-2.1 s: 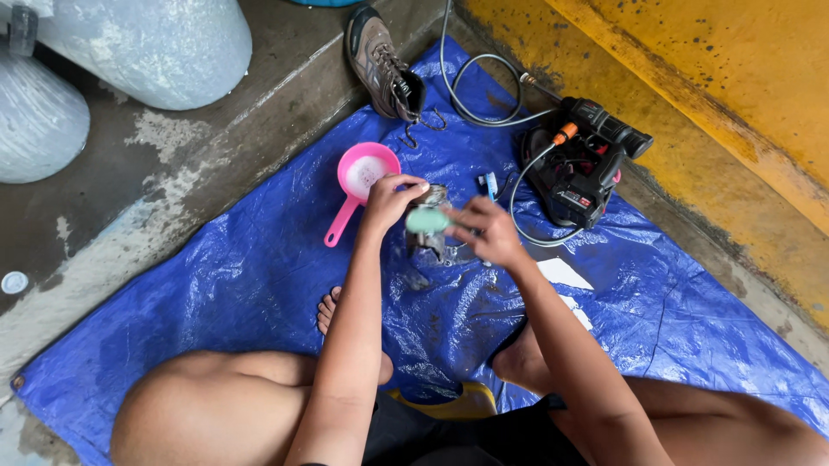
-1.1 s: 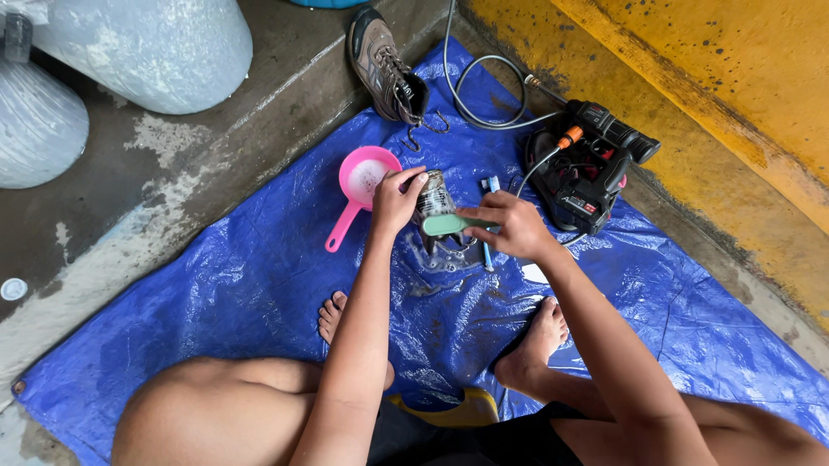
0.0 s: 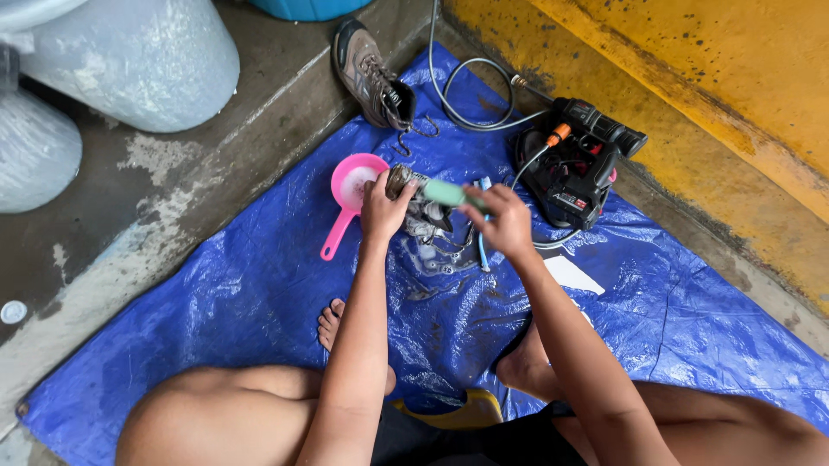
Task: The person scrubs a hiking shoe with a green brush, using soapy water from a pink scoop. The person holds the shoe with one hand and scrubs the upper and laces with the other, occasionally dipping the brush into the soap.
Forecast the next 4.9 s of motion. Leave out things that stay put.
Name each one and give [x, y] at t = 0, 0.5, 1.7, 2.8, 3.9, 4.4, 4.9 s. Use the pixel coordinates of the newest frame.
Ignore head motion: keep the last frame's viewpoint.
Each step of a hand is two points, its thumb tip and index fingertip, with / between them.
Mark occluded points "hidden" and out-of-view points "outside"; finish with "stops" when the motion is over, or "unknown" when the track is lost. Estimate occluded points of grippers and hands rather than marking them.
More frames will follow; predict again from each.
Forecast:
green scrub brush: [455, 195] [459, 194] [456, 201] [459, 223] [461, 182] stops
soapy hiking shoe: [418, 205] [423, 205] [434, 217] [434, 224] [438, 216] stops
left hand: [416, 182]/[393, 172] [421, 186]/[396, 173] [424, 193]/[420, 174] [425, 192]/[429, 180] [435, 207]/[426, 184] stops
right hand: [462, 207]/[465, 191] [462, 205]/[463, 187] [464, 214]/[465, 194] [463, 237]/[461, 214] [462, 196]/[468, 176] [457, 203]/[460, 183] [465, 198]/[464, 195]

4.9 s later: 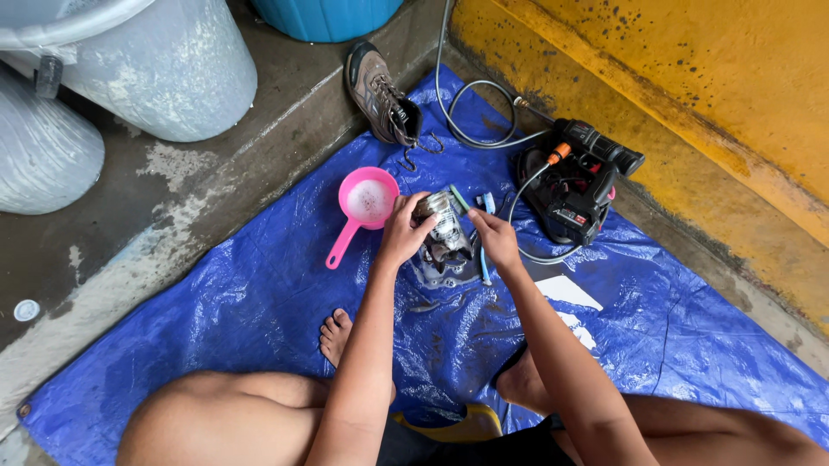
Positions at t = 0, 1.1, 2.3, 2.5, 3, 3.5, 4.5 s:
green scrub brush: [462, 202] [468, 198] [467, 212] [442, 216] [458, 217] stops
soapy hiking shoe: [440, 228] [441, 219] [440, 208] [446, 207] [433, 209] stops
left hand: [439, 216]/[430, 194] [440, 229]/[434, 188] [446, 233]/[434, 195] [453, 236]/[447, 199] [439, 233]/[426, 195] [440, 233]/[428, 195] [434, 230]/[420, 194]
right hand: [467, 211]/[467, 208] [468, 212]/[476, 194] [469, 223]/[472, 208] [448, 227]/[450, 208] [458, 233]/[462, 215] [465, 233]/[467, 215] [457, 227]/[462, 212]

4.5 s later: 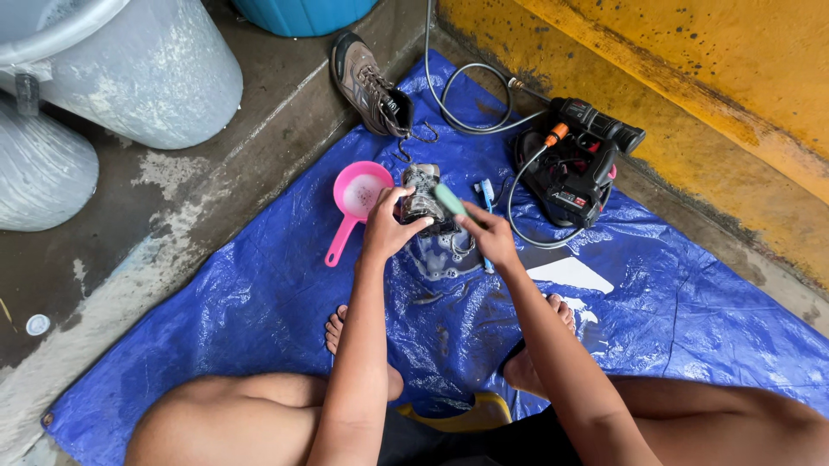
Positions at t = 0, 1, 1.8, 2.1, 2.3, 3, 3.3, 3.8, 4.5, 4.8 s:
green scrub brush: [453, 205] [450, 210] [448, 188] [450, 190] [444, 197] [439, 221] [429, 229] [415, 246] [433, 228] [435, 236]
soapy hiking shoe: [422, 199] [428, 209] [436, 221] [437, 222] [434, 229] [415, 221] [438, 224] [437, 234] stops
left hand: [430, 223]/[414, 188] [434, 224]/[416, 191] [436, 246]/[422, 199] [441, 244]/[423, 202] [440, 247]/[421, 206] [417, 229]/[389, 194] [423, 237]/[393, 205] [413, 250]/[396, 223] [412, 250]/[398, 231] [410, 248]/[397, 231]
right hand: [454, 219]/[458, 203] [451, 227]/[455, 210] [453, 200]/[455, 182] [453, 207]/[457, 185] [449, 214]/[450, 193] [433, 237]/[439, 218] [428, 243]/[433, 221] [417, 258]/[416, 236] [428, 243]/[433, 224] [425, 250]/[434, 234]

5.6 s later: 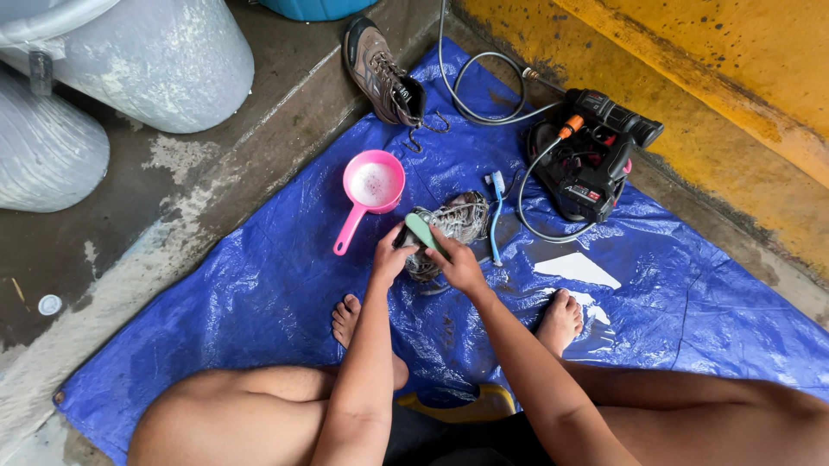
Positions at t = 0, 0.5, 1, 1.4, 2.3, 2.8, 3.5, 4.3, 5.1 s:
green scrub brush: [425, 234] [432, 229] [428, 233] [440, 235] [444, 245] [437, 252] [436, 256] [448, 232] [425, 265]
soapy hiking shoe: [446, 230] [446, 232] [444, 230] [443, 232] [430, 230] [425, 227] stops
left hand: [420, 243]/[407, 220] [420, 243]/[407, 218] [418, 241]/[405, 219] [418, 242]/[404, 219] [404, 236]/[382, 230] [414, 244]/[381, 232] [413, 257]/[378, 228] [414, 265]/[379, 232] [405, 259]/[381, 230]
right hand: [425, 250]/[429, 225] [432, 248]/[435, 224] [428, 250]/[431, 228] [439, 252]/[444, 231] [452, 261]/[448, 239] [447, 267]/[440, 244] [450, 268]/[440, 246] [457, 251]/[453, 225] [436, 275]/[426, 255]

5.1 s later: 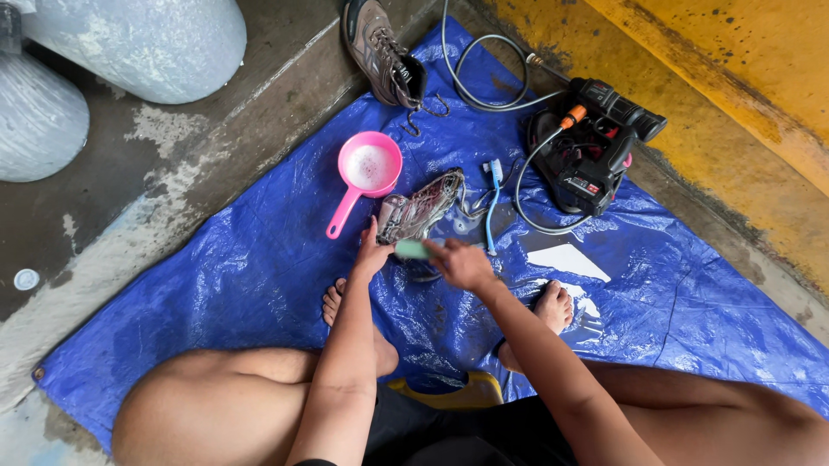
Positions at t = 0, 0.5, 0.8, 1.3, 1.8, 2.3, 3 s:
green scrub brush: [418, 251] [447, 210] [456, 198] [429, 216] [413, 218] [414, 223] [427, 209]
soapy hiking shoe: [420, 210] [419, 213] [419, 213] [424, 215] [427, 213] [429, 215] [436, 216]
left hand: [398, 244]/[373, 214] [401, 242]/[373, 213] [402, 244]/[376, 214] [387, 226]/[380, 219] [382, 235]/[375, 226] [394, 230]/[385, 223] [403, 229]/[393, 222]
right hand: [429, 262]/[419, 242] [451, 228]/[451, 203] [460, 216]/[463, 193] [435, 231]/[433, 207] [419, 236]/[421, 212] [420, 240]/[420, 219] [426, 226]/[432, 207]

